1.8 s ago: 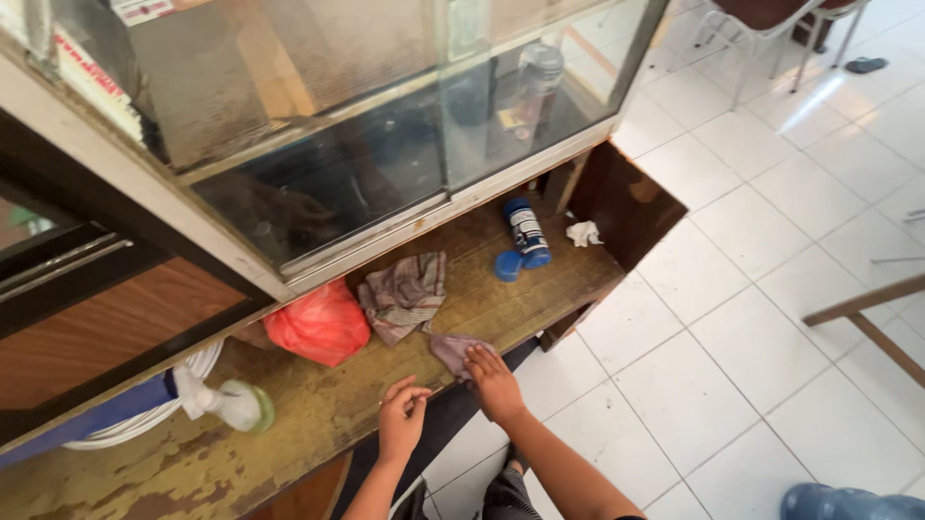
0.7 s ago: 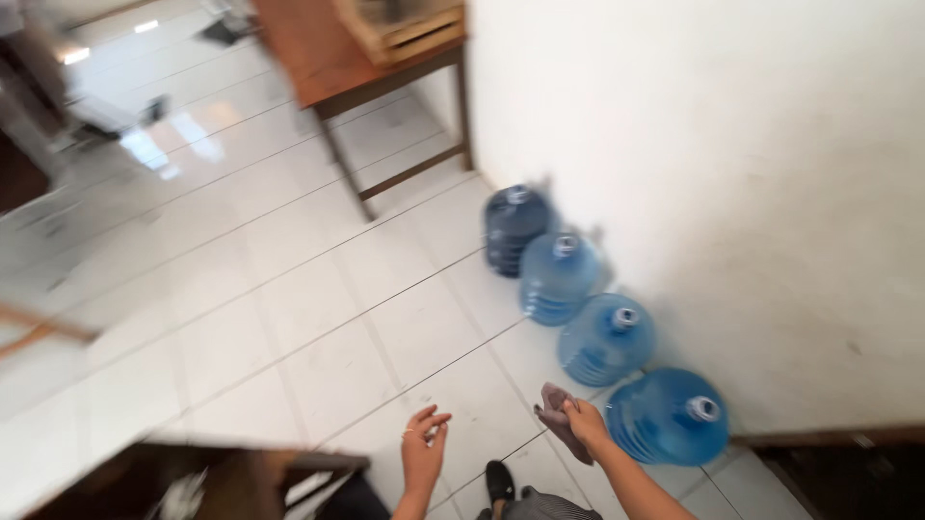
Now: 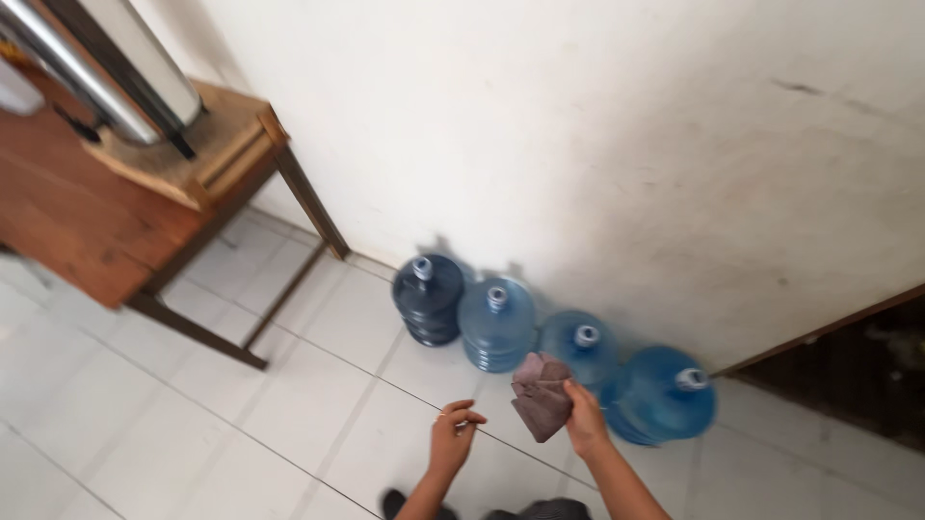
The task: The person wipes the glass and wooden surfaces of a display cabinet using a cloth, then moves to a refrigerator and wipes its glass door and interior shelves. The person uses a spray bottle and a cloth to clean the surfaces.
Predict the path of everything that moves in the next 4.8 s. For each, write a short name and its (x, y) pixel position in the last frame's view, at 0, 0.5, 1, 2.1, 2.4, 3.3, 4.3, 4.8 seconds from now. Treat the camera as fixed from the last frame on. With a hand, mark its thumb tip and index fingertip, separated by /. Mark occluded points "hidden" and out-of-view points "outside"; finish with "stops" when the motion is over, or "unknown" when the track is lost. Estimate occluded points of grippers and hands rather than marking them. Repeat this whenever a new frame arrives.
mauve cleaning cloth: (541, 396) (384, 364) (495, 431) outside outside outside (307, 359) (145, 321)
brown striped rag: hidden hidden hidden outside outside outside (315, 440) (161, 349)
spray bottle with white trigger: outside outside outside outside outside outside (362, 389) (197, 325)
left hand: (474, 421)/(482, 418) (356, 364)/(366, 350) (475, 425)/(476, 431) outside outside outside (291, 371)/(304, 368) (135, 300)/(149, 302)
right hand: (569, 383)/(556, 378) (412, 341)/(407, 333) (527, 453)/(518, 448) outside outside outside (347, 386)/(351, 383) (155, 310)/(177, 300)

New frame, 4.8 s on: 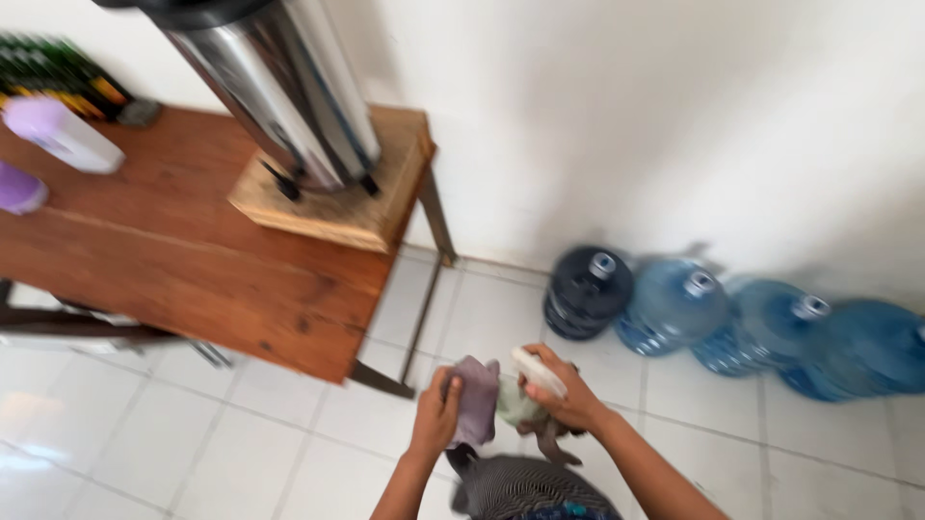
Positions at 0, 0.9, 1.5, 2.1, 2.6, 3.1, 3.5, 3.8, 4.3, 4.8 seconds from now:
mauve cleaning cloth: (476, 400) (43, 380) outside outside outside outside outside outside outside outside
brown striped rag: (554, 436) (14, 443) outside outside outside outside outside outside outside hidden
spray bottle with white trigger: (525, 391) (31, 402) outside outside outside outside outside outside outside hidden
left hand: (458, 378)/(463, 377) (43, 401)/(47, 369) outside outside outside outside outside outside outside outside
right hand: (526, 392)/(518, 371) (22, 402)/(43, 379) outside outside outside outside outside outside outside outside

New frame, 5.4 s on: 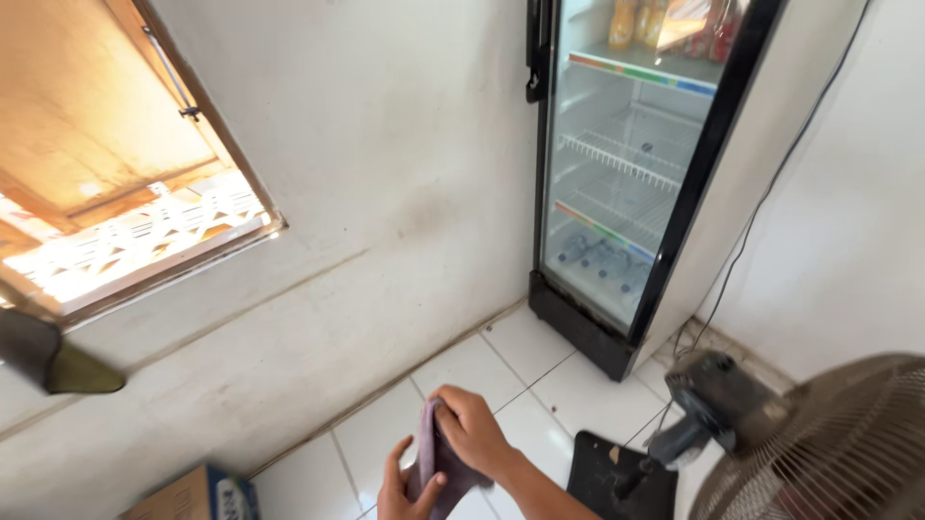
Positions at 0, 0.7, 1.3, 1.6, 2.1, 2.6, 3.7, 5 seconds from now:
mauve cleaning cloth: (441, 465) (455, 306) (573, 202) (612, 84) outside outside (563, 46) outside
left hand: (436, 475)/(410, 445) (443, 296)/(452, 290) (481, 242)/(486, 238) (501, 193)/(503, 189) (519, 113)/(519, 109) (532, 68)/(535, 61) (534, 97)/(539, 91) (533, 96)/(535, 92)
right hand: (439, 404)/(433, 408) (467, 294)/(458, 301) (582, 183)/(605, 178) (614, 77)/(629, 64) outside outside (574, 52)/(574, 36) (612, 1)/outside

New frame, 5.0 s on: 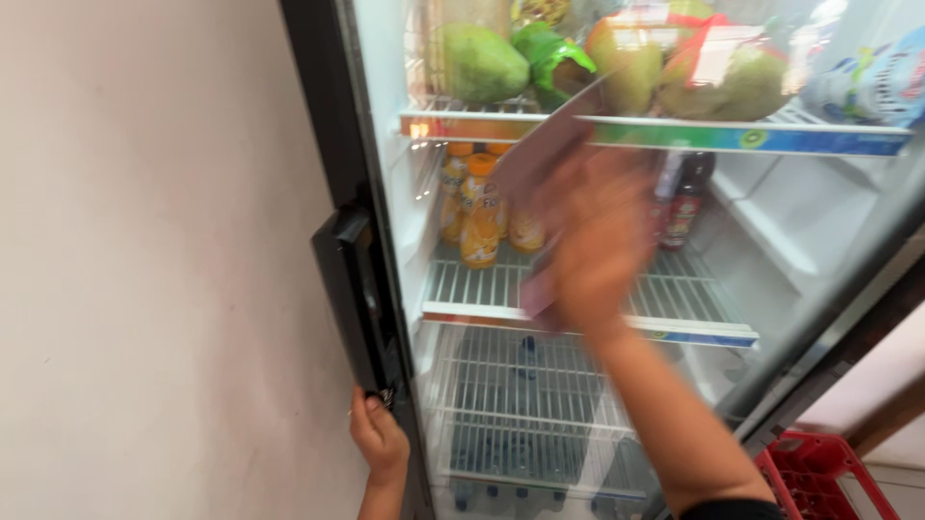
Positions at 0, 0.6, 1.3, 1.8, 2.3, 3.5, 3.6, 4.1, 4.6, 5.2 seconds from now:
mauve cleaning cloth: (549, 181) (412, 133) (671, 223) (536, 415) (813, 255) (498, 493) outside (425, 313) (446, 82) (448, 220)
right hand: (566, 251)/(565, 215) (442, 141)/(419, 112) (687, 230)/(688, 199) (549, 417)/(535, 401) (819, 275)/(842, 234) (518, 498)/(494, 471) outside/(489, 485) (662, 430)/(657, 381) (605, 383)/(610, 362) (589, 364)/(590, 349)

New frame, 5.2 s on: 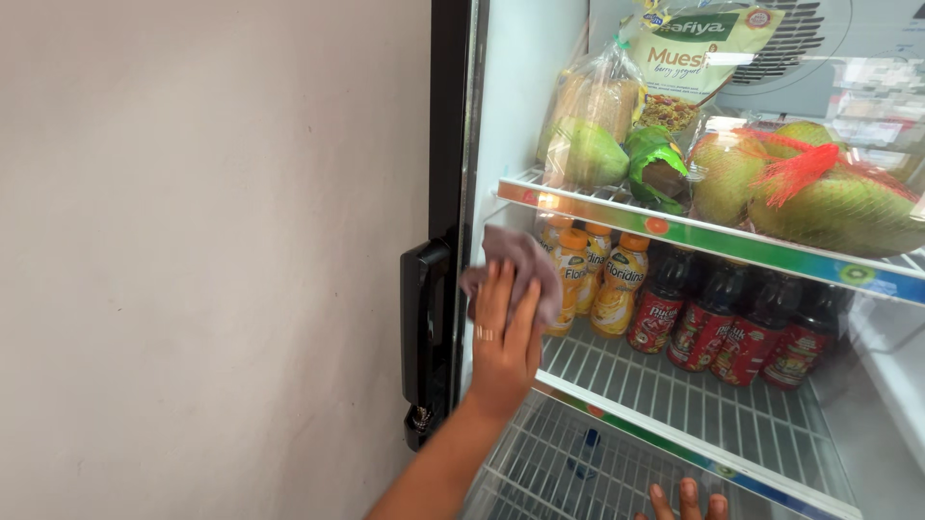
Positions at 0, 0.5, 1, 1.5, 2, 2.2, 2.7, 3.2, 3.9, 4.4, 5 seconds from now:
mauve cleaning cloth: (513, 272) outside (598, 126) outside (869, 516) outside outside outside outside outside outside
left hand: (539, 305)/(534, 271) outside (664, 61)/(659, 18) outside (811, 502)/outside (910, 318)/outside outside outside (559, 487)/(554, 440) stops
right hand: (645, 481)/(649, 463) (642, 499)/(644, 485) outside/(654, 491) outside outside outside outside outside outside outside outside

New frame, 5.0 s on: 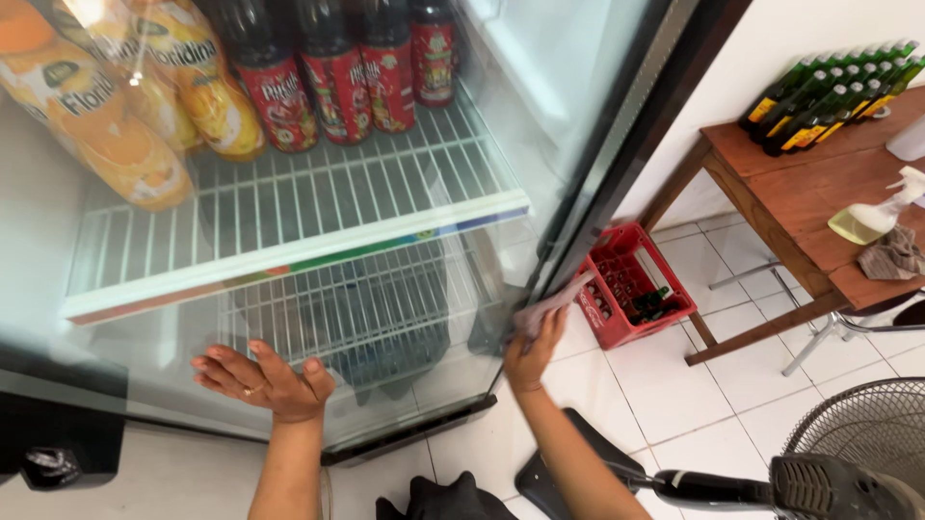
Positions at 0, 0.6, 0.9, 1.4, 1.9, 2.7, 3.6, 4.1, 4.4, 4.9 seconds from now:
mauve cleaning cloth: (546, 308) (360, 342) (381, 351) (2, 244) outside outside (93, 492) outside outside outside
left hand: (306, 363)/(251, 341) (300, 360)/(251, 337) (300, 363)/(254, 335) outside outside outside/(14, 394) outside outside outside outside
right hand: (530, 321)/(556, 298) (382, 344)/(370, 329) (405, 349)/(387, 341) (51, 275)/(9, 237) outside outside (141, 472)/(92, 455) outside outside outside

